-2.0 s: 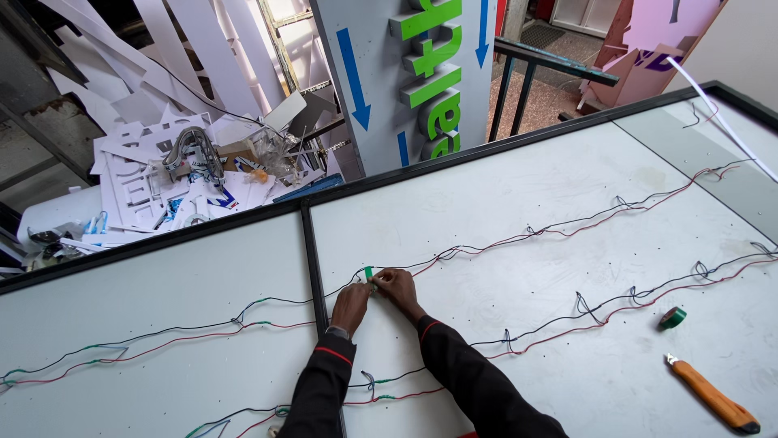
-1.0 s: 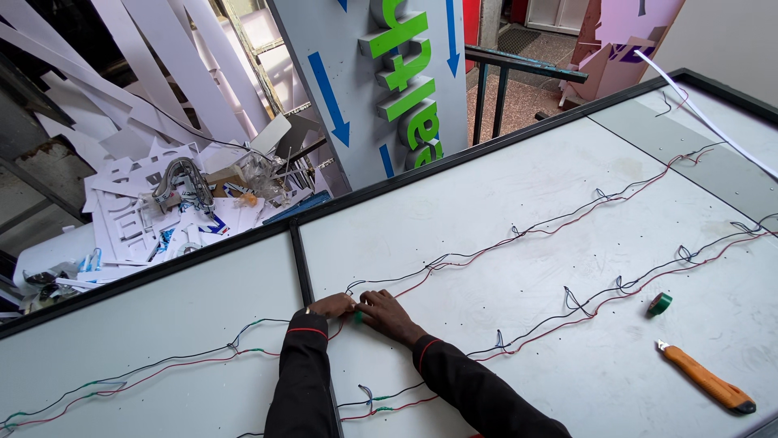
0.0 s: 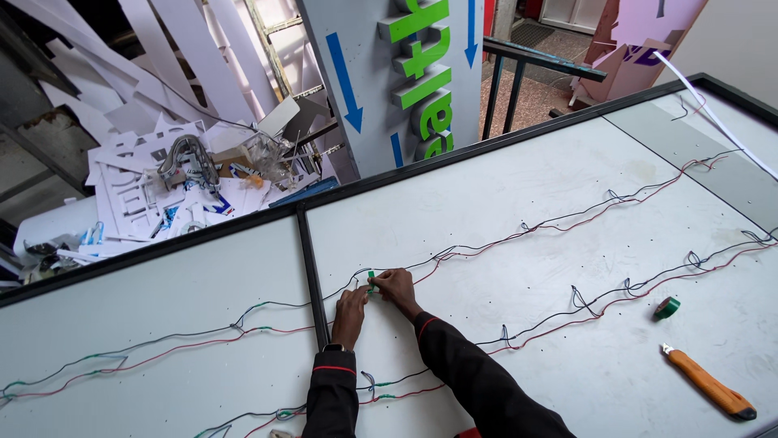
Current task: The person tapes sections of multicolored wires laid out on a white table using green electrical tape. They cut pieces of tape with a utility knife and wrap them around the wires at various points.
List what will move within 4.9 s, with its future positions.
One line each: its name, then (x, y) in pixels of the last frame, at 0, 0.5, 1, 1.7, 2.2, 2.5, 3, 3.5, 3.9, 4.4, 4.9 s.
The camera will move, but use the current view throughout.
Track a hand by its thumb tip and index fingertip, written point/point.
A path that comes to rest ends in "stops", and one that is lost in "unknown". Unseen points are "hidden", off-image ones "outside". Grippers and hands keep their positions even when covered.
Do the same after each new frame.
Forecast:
small green tape piece: (371, 281) (370, 297) (366, 297) (371, 282) (373, 299) (370, 297) (371, 286) (375, 291) stops
right hand: (360, 277)/(366, 282) (373, 303)/(361, 282) (357, 297)/(358, 294) (361, 283)/(364, 285) (377, 303)/(360, 291) (363, 299)/(356, 291) (361, 276)/(365, 281) (369, 271)/(369, 275) (375, 292)/(363, 286) (360, 283)/(367, 285) (363, 290)/(368, 299)

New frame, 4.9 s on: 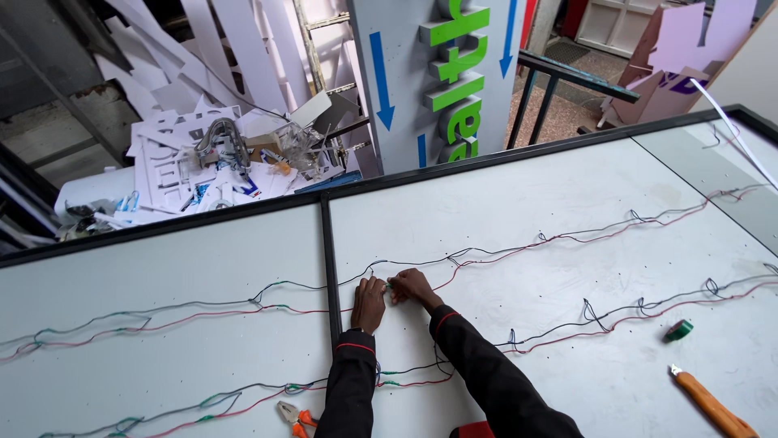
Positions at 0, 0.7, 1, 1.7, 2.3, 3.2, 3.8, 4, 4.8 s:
green tape roll with cardboard core: (678, 331) (678, 331) (678, 331) (678, 331) (678, 331) (678, 331) (667, 324) (678, 340) (493, 385)
red utility knife: hidden (478, 431) (478, 431) (478, 431) (478, 431) (478, 431) (475, 403) (418, 382) (373, 331)
left hand: (391, 280)/(391, 287) (392, 281)/(392, 288) (392, 279)/(392, 287) (389, 277)/(392, 284) (390, 279)/(394, 284) (376, 278)/(382, 263) (467, 428)/(469, 401) (420, 403)/(411, 376) (445, 392)/(448, 386)
right hand: (377, 282)/(381, 291) (380, 277)/(379, 279) (382, 276)/(382, 286) (384, 283)/(384, 283) (382, 279)/(385, 297) (460, 321)/(464, 329) (657, 326)/(665, 323) (656, 325)/(698, 319) (503, 393)/(492, 366)

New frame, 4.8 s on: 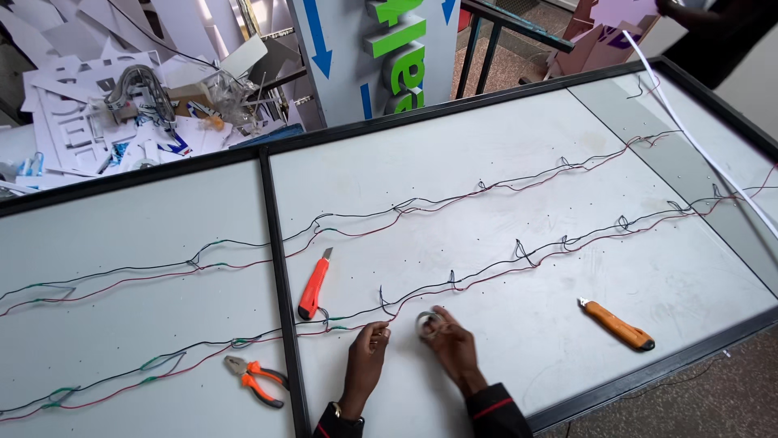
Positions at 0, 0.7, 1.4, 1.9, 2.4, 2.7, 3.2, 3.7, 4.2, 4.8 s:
green tape roll with cardboard core: (428, 324) (389, 336) (382, 329) stops
right hand: (441, 331)/(432, 309) (388, 351)/(385, 323) (385, 348)/(385, 325) (384, 351)/(382, 327) stops

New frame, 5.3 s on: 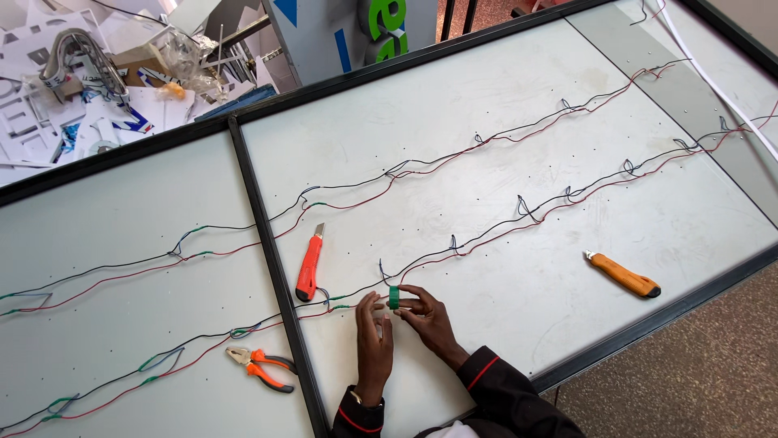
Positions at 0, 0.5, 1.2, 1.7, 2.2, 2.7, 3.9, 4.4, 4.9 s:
green tape roll with cardboard core: (394, 298) (387, 306) (379, 322) (406, 315) (460, 300) (504, 294) (572, 249) (690, 187) (588, 244)
long green tape strip: hidden hidden hidden (382, 318) (448, 283) (492, 283) (509, 257) (270, 331) (491, 251)
left hand: (385, 319)/(379, 298) (386, 318)/(390, 311) (361, 330)/(366, 327) (360, 325)/(369, 323) (402, 312)/(401, 302) (486, 287)/(488, 289) (443, 264)/(444, 263) (306, 299)/(310, 296) (493, 271)/(495, 276)
right hand: (394, 317)/(395, 292) (392, 324)/(388, 300) (375, 335)/(380, 318) (413, 332)/(409, 328) (463, 320)/(459, 316) (516, 311)/(512, 309) (590, 246)/(560, 258) (680, 180)/(682, 184) (555, 276)/(542, 245)

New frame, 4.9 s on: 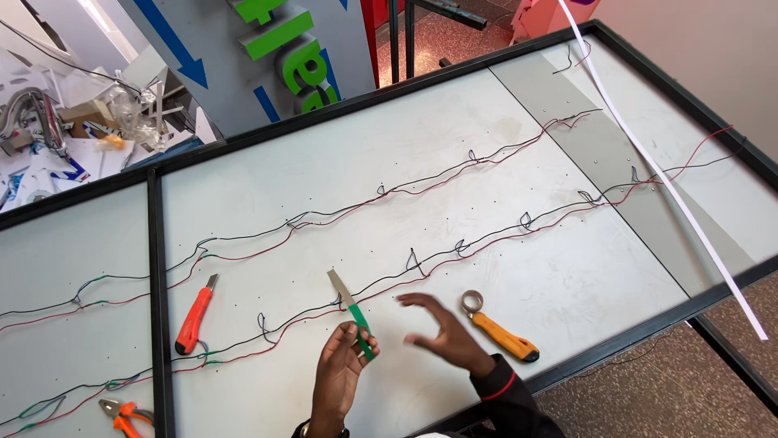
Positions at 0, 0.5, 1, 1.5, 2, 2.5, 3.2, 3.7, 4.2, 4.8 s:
green tape roll with cardboard core: (472, 302) (472, 302) (472, 302) (472, 302) (472, 302) (472, 302) (472, 302) (472, 302) (468, 309) (449, 312)
orange utility knife: (503, 337) (503, 337) (503, 337) (503, 337) (503, 337) (503, 337) (503, 337) (503, 336) (453, 340) (376, 378)
long green tape strip: (355, 313) (342, 352) (330, 363) (323, 363) (325, 364) (325, 363) (324, 361) (336, 354) stops
left hand: (353, 334)/(357, 339) (282, 358)/(282, 357) (272, 378)/(269, 382) (273, 375)/(266, 381) (270, 384)/(272, 384) (270, 391)/(265, 391) (403, 380)/(365, 341) (342, 374)/(296, 354) (313, 383)/(265, 371) (360, 369)/(361, 348)
right hand: (403, 344)/(400, 309) (398, 359)/(408, 367) (388, 348)/(401, 352) (380, 345)/(394, 350) (379, 346)/(394, 351) (373, 342)/(389, 344) (373, 340)/(386, 341) (478, 330)/(496, 312) (451, 325)/(452, 323) (366, 357)/(376, 371)

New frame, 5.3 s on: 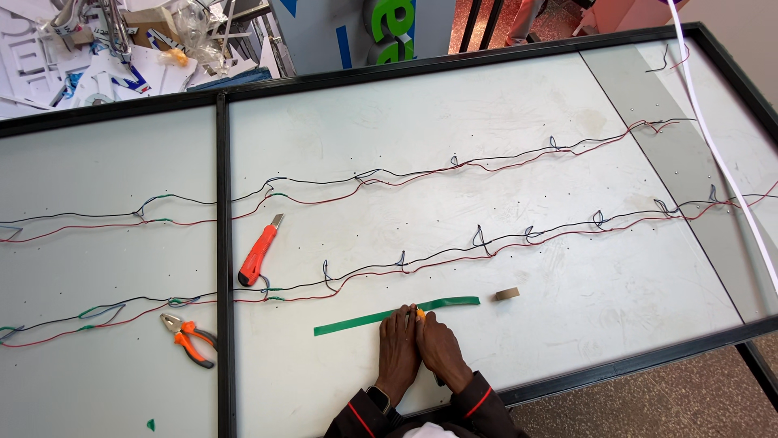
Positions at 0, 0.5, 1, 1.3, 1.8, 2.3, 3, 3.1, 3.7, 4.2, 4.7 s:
orange utility knife: (428, 342) (434, 355) (399, 358) (373, 359) (364, 354) (368, 354) (367, 356) (367, 356) (370, 358) (369, 362) (373, 367)
left hand: (418, 331)/(417, 305) (413, 330)/(415, 304) (380, 340)/(381, 317) (357, 342)/(322, 316) (352, 354)/(350, 323) (352, 355)/(350, 322) (361, 360)/(356, 327) (361, 360)/(358, 327) (368, 363)/(360, 325) (367, 361)/(360, 324) (359, 356)/(344, 322)
right hand: (417, 321)/(422, 331) (423, 335)/(427, 345) (387, 337)/(393, 353) (365, 341)/(369, 354) (358, 333)/(363, 349) (362, 331)/(368, 349) (359, 334)/(367, 348) (360, 335)/(367, 350) (360, 337)/(371, 346) (360, 341)/(371, 351) (365, 347)/(374, 359)

